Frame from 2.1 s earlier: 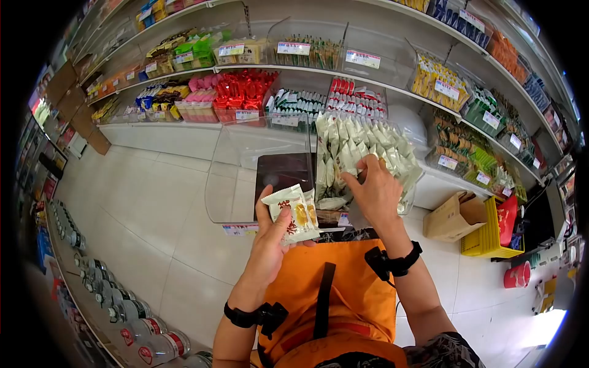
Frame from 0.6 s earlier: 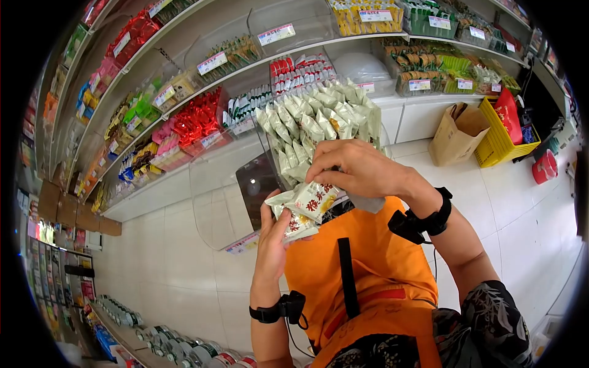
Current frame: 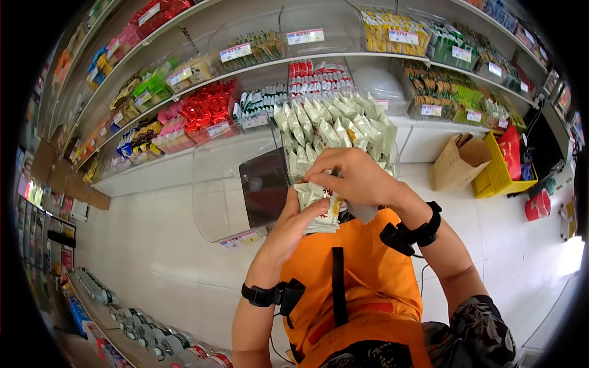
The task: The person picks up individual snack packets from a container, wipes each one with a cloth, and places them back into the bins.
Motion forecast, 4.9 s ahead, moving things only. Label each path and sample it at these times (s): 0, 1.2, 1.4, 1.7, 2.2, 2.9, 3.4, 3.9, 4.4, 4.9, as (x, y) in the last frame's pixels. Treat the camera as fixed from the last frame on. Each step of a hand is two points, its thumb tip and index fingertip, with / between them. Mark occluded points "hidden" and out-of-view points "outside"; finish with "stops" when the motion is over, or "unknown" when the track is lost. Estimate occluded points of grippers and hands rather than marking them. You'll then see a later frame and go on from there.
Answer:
grey cloth: (363, 213) (354, 194) (355, 195) (355, 195) (358, 195) (396, 211) (401, 238) (378, 211) (360, 192) (373, 224)
small stack of pale snack packets: (319, 221) (274, 145) (277, 152) (275, 152) (274, 148) (268, 151) stops
pale snack packet: hidden (329, 165) (329, 166) (329, 165) (332, 165) (374, 166) (357, 219) (285, 194) (286, 195) (309, 194)
pale snack packet: hidden (329, 139) (329, 139) (329, 139) (329, 139) (329, 139) (329, 139) (332, 139) (338, 142) (335, 208)
left hand: (325, 199)/(313, 179) (279, 143)/(251, 141) (280, 144)/(253, 140) (275, 170)/(268, 140) (274, 168)/(267, 129) (264, 145)/(261, 130) (346, 208)/(354, 209) (279, 205)/(288, 190) (279, 205)/(291, 191) (288, 207)/(306, 194)
right hand: (317, 180)/(309, 178) (347, 166)/(341, 143) (347, 167)/(342, 144) (347, 168)/(342, 144) (348, 167)/(345, 145) (394, 167)/(393, 150) (374, 205)/(359, 185) (334, 156)/(348, 137) (351, 148)/(353, 135) (341, 193)/(337, 189)

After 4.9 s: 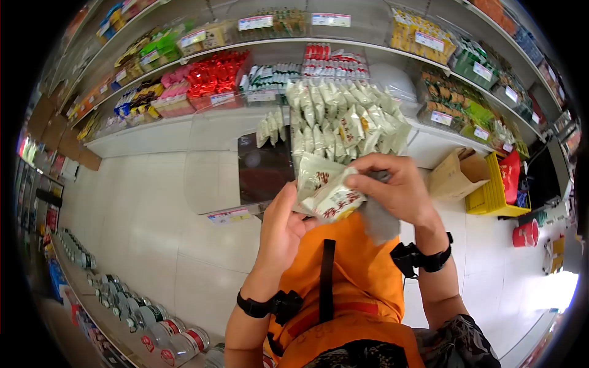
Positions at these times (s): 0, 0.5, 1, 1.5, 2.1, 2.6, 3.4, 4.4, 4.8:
grey cloth: (379, 219) (356, 173) (379, 198) (376, 223) (370, 197) (376, 199) (381, 202) (393, 196) (389, 187)
pale snack packet: (337, 196) (300, 202) (282, 191) (309, 189) hidden hidden hidden hidden hidden
pale snack packet: (351, 127) (351, 127) (343, 162) (329, 215) (241, 139) (246, 124) (254, 124) (244, 130) hidden
left hand: (291, 187)/(311, 176) (288, 198)/(287, 182) (273, 190)/(268, 173) (297, 195)/(311, 181) (239, 141)/(215, 129) (256, 129)/(232, 117) (262, 135)/(253, 111) (261, 151)/(236, 123) (256, 154)/(229, 118)
right hand: (351, 181)/(347, 176) (352, 142)/(369, 138) (368, 153)/(366, 141) (345, 192)/(340, 182) (356, 157)/(356, 145) (370, 161)/(370, 156) (377, 165)/(375, 162) (392, 162)/(391, 153) (372, 142)/(379, 126)

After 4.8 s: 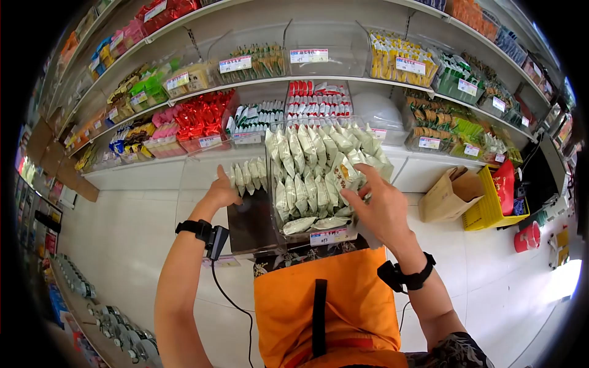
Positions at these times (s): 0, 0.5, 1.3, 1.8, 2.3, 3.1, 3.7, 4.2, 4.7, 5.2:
grey cloth: (370, 235) (359, 236) (365, 230) (376, 240) (374, 290) (367, 218) (385, 285) (344, 287) (343, 257) (365, 256)
pale snack packet: (345, 175) (346, 178) (264, 260) (273, 265) (320, 265) hidden hidden hidden hidden hidden
pale snack packet: hidden hidden (354, 169) (351, 195) (331, 290) (313, 267) (300, 261) hidden hidden hidden
pale snack packet: hidden hidden hidden hidden (364, 189) (366, 176) (341, 284) (309, 277) (206, 180) (225, 182)
left hand: (242, 203)/(215, 166) (254, 213)/(248, 192) (269, 256)/(271, 249) (248, 253)/(272, 240) (323, 270)/(332, 255) (301, 262)/(307, 242) (290, 253)/(299, 232) (324, 272)/(309, 237) (217, 184)/(192, 174) (238, 183)/(207, 166)
right hand: (351, 191)/(358, 173) (360, 193)/(365, 182) (355, 184)/(368, 174) (371, 198)/(373, 190) (336, 270)/(328, 251) (371, 187)/(380, 171) (357, 256)/(344, 240) (314, 258)/(316, 237) (334, 227)/(335, 218) (353, 225)/(353, 215)

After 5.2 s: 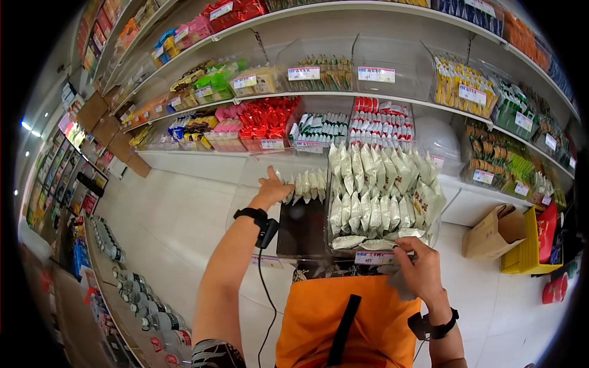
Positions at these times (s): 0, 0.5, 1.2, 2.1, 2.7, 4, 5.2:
grey cloth: (402, 283) (410, 285) hidden (435, 244) (435, 291) (316, 281) hidden
pale snack packet: (424, 203) (424, 203) (427, 202) (353, 289) (348, 279) (258, 187) (268, 186)
pale snack packet: hidden hidden hidden (437, 199) (421, 256) (306, 244) (306, 250)
left hand: (296, 190)/(267, 168) (274, 203)/(284, 178) (294, 174)/(291, 151) (347, 284)/(360, 272) (339, 270)/(357, 262) (266, 193)/(260, 190) (263, 193)/(264, 183)
right hand: (398, 251)/(401, 242) (411, 253)/(412, 247) (432, 213)/(441, 199) (444, 207)/(455, 208) (443, 248)/(451, 248) (309, 257)/(320, 240) (310, 262)/(321, 250)

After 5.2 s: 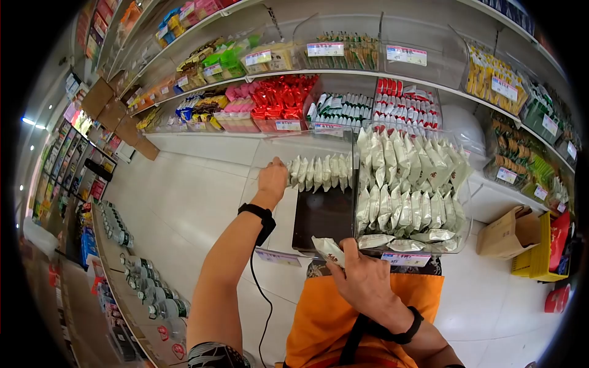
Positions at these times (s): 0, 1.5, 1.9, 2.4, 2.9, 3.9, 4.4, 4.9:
grey cloth: hidden hidden (346, 284) (399, 328) (461, 219) (440, 338) (453, 221) (474, 223)
pale snack packet: (329, 250) (328, 248) (348, 251) (378, 272) (358, 294) (382, 299) hidden hidden
pale snack packet: hidden hidden hidden (482, 191) (464, 173) (404, 339) (380, 305) (378, 304)
pale snack packet: hidden hidden hidden hidden hidden hidden (457, 176) (469, 181)
left hand: (277, 179)/(279, 168) (344, 203)/(348, 191) (348, 185)/(349, 182) (366, 279)/(382, 266) (355, 305)/(360, 290) (391, 306)/(399, 283) (357, 281)/(381, 269) (357, 289)/(373, 250)
right hand: (333, 265)/(346, 252) (333, 263)/(346, 250) (348, 269)/(369, 252) (389, 283)/(390, 270) (466, 172)/(474, 168) (404, 313)/(398, 304) (456, 180)/(460, 168) (482, 191)/(481, 187)

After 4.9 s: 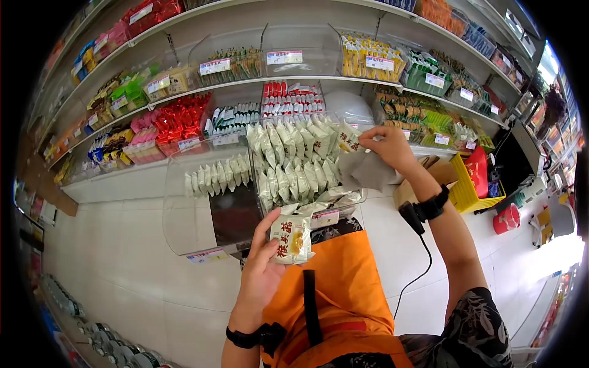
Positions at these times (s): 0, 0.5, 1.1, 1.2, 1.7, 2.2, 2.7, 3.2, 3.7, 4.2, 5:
grey cloth: (366, 170) (391, 229) (359, 245) (350, 221) (344, 169) (391, 195) (360, 259) (292, 276) hidden hidden (266, 262)
pale snack packet: (291, 238) (304, 249) hidden hidden hidden hidden hidden hidden hidden hidden hidden
pale snack packet: (350, 139) (345, 233) (315, 258) (305, 250) (309, 253) (299, 248) hidden hidden hidden hidden hidden
pale snack packet: hidden hidden hidden hidden (335, 138) (354, 181) (322, 254) (209, 188) (203, 191) (211, 199) (209, 203)
left hand: (275, 242)/(277, 209) (295, 234)/(305, 224) (319, 252)/(309, 224) (302, 247)/(293, 217) (300, 247)/(306, 222) (291, 243)/(295, 222) (305, 242)/(315, 228) (212, 194)/(187, 174) (212, 193)/(182, 172) (220, 207)/(195, 184) (200, 212)/(211, 208)
right hand: (363, 143)/(362, 141) (365, 226)/(358, 220) (315, 229)/(309, 218) (318, 183)/(314, 169) (340, 134)/(344, 133) (371, 157)/(371, 162) (319, 223)/(321, 220) (272, 252)/(268, 229) (267, 253)/(255, 236) (265, 249)/(260, 242) (262, 247)/(257, 241)

